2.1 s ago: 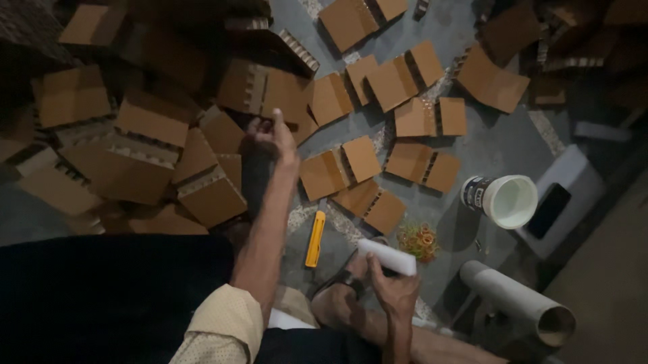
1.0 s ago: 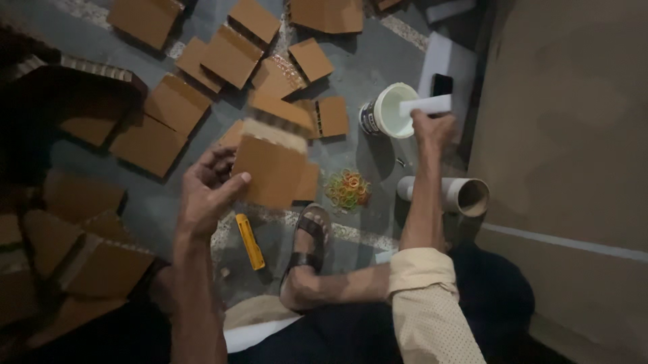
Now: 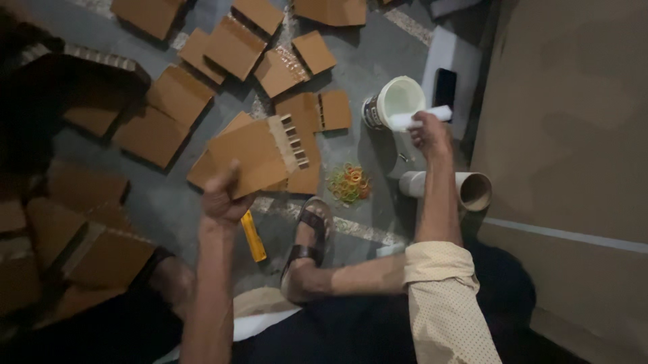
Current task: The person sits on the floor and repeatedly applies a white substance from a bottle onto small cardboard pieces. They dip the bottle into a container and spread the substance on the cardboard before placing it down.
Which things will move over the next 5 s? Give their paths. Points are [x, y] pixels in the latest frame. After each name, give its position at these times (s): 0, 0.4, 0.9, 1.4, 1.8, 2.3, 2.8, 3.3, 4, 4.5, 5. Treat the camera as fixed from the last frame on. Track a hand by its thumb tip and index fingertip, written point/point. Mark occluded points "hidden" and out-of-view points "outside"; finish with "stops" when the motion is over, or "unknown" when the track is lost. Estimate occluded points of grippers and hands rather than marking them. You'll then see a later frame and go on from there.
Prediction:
white foam block: [421, 118] [391, 148] [344, 135] [339, 199] [363, 216] [349, 157] [338, 212] [350, 180] [351, 224] [373, 222] [357, 223]
short notched honeycomb cardboard piece: [258, 154] [271, 153] [285, 168] [277, 161] [284, 164] [298, 163] [290, 162] [289, 158] [284, 159] [271, 148] [359, 53]
left hand: [235, 166]/[242, 152] [261, 170]/[263, 159] [276, 191]/[279, 162] [262, 184]/[263, 178] [278, 182]/[280, 158] [302, 184]/[287, 168] [290, 180]/[292, 173] [291, 180]/[289, 168] [285, 168]/[275, 164] [268, 151]/[258, 140] [298, 114]/[279, 100]
right hand: [417, 118]/[416, 119] [379, 160]/[386, 147] [322, 139]/[339, 129] [324, 204]/[337, 196] [336, 214]/[356, 202] [324, 158]/[340, 151] [321, 216]/[332, 207] [327, 183]/[337, 173] [334, 228]/[345, 220] [356, 224]/[369, 218] [341, 224]/[353, 218]

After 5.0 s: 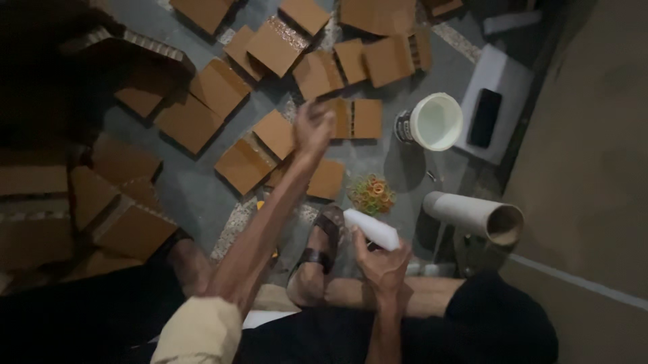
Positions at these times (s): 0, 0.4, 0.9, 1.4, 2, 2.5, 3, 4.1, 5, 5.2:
white foam block: [372, 230] [364, 225] [362, 226] [361, 222] [450, 184] [451, 123] [446, 120] [440, 146] [361, 170] [362, 195]
folded honeycomb cardboard piece: [132, 53] [132, 53] [116, 51] outside [194, 89] [280, 136] [298, 145] [301, 153] [293, 164] [294, 162]
left hand: [330, 113]/[313, 98] [173, 140]/[155, 140] [154, 61]/[157, 28] [41, 22]/outside [211, 121]/[180, 112] [256, 157]/[254, 130] [235, 142]/[263, 135] [284, 172]/[289, 156] [282, 184]/[292, 168] [280, 180]/[290, 167]
right hand: [356, 228]/[369, 224] [349, 228]/[362, 224] [346, 229]/[361, 227] [345, 222]/[361, 219] [430, 180]/[448, 178] [440, 124]/[451, 124] [443, 123]/[455, 118] [442, 155]/[442, 142] [339, 173]/[355, 165] [343, 198]/[356, 191]

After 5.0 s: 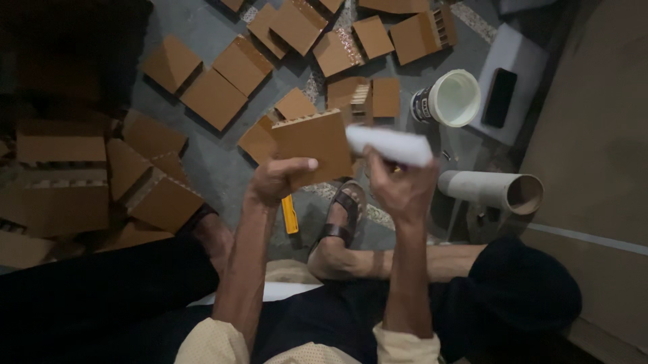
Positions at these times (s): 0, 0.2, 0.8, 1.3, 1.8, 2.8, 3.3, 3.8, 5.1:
white foam block: [390, 146] [389, 172] [390, 184] [399, 130] [385, 195] [375, 187] [350, 185] [353, 181] [533, 77]
folded honeycomb cardboard piece: [319, 142] [320, 140] [337, 134] [342, 148] [338, 138] [263, 57] [191, 6] stops
long two-panel honeycomb cardboard piece: [192, 81] [192, 81] [192, 81] [192, 81] [192, 81] [192, 81] [192, 81] [193, 79] [339, 105]
left hand: [308, 162]/[317, 146] [305, 159]/[314, 145] [333, 158]/[331, 132] [347, 168]/[342, 140] [337, 162]/[332, 144] [253, 68]/[265, 68] [210, 77]/[168, 89] [227, 93]/[183, 97] [274, 116]/[289, 106]
right hand: [367, 149]/[383, 140] [370, 175]/[383, 168] [368, 180]/[384, 169] [375, 132]/[417, 129] [367, 195]/[376, 188] [358, 194]/[374, 184] [336, 191]/[347, 183] [338, 188]/[349, 180] [525, 82]/[526, 89]

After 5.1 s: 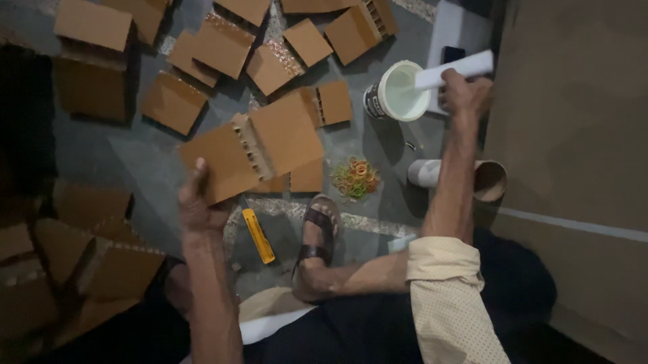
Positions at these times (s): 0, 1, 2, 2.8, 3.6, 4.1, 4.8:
white foam block: [454, 70] [328, 168] [343, 203] [339, 179] [350, 211] [339, 194] [346, 199]
long two-panel honeycomb cardboard piece: [253, 148] [268, 162] [269, 162] [287, 167] [284, 164] [276, 159] [155, 158]
left hand: [201, 164]/[217, 148] [250, 188]/[255, 169] [241, 192]/[246, 168] [288, 187]/[276, 166] [279, 182]/[277, 163] [269, 182]/[261, 152] [167, 161]/[108, 183]
right hand: [448, 76]/[451, 81] [308, 173]/[320, 161] [326, 209]/[336, 195] [319, 181]/[332, 171] [332, 210]/[344, 204] [322, 201]/[330, 189] [328, 206]/[343, 194]

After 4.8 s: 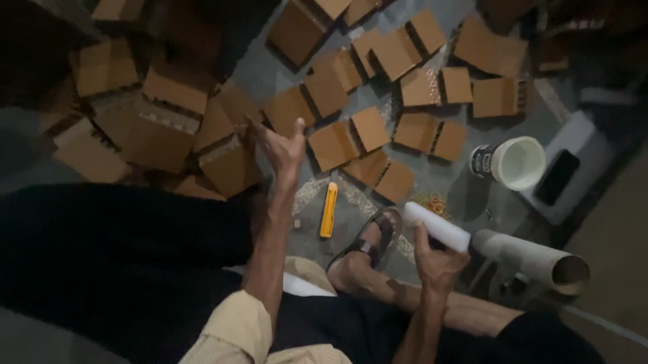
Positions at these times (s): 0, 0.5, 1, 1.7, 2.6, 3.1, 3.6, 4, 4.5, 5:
white foam block: [436, 226] [492, 231] [460, 217] [445, 216] [436, 215] [431, 218] [427, 213] [445, 214] [544, 205] [527, 194]
left hand: [302, 117]/[252, 110] [426, 261]/[442, 255] [520, 286]/[534, 277] [554, 282]/[565, 270] [554, 281]/[562, 262] [542, 274]/[549, 252] [512, 259]/[516, 235] [447, 230]/[450, 210] [346, 146]/[335, 136] [311, 155]/[293, 147]
right hand: [418, 223]/[435, 221] [482, 230]/[498, 218] [451, 214]/[466, 202] [437, 217]/[451, 202] [427, 217]/[440, 200] [425, 217]/[438, 203] [419, 212]/[432, 199] [434, 213]/[447, 202] [531, 195]/[527, 196] [519, 193]/[524, 189]

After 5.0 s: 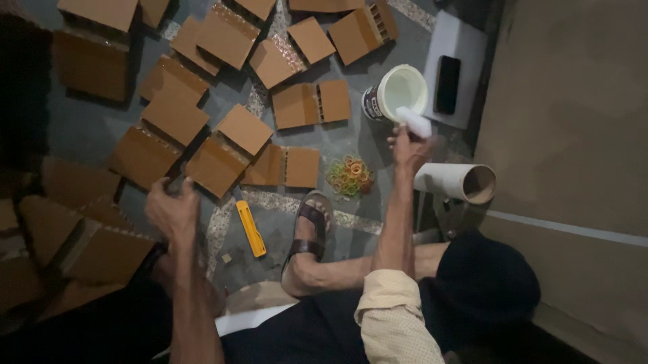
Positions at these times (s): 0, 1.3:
white foam block: [413, 122] [358, 145]
left hand: [188, 180]/[165, 180] [184, 184]/[151, 192]
right hand: [406, 125]/[409, 118] [356, 144]/[364, 140]

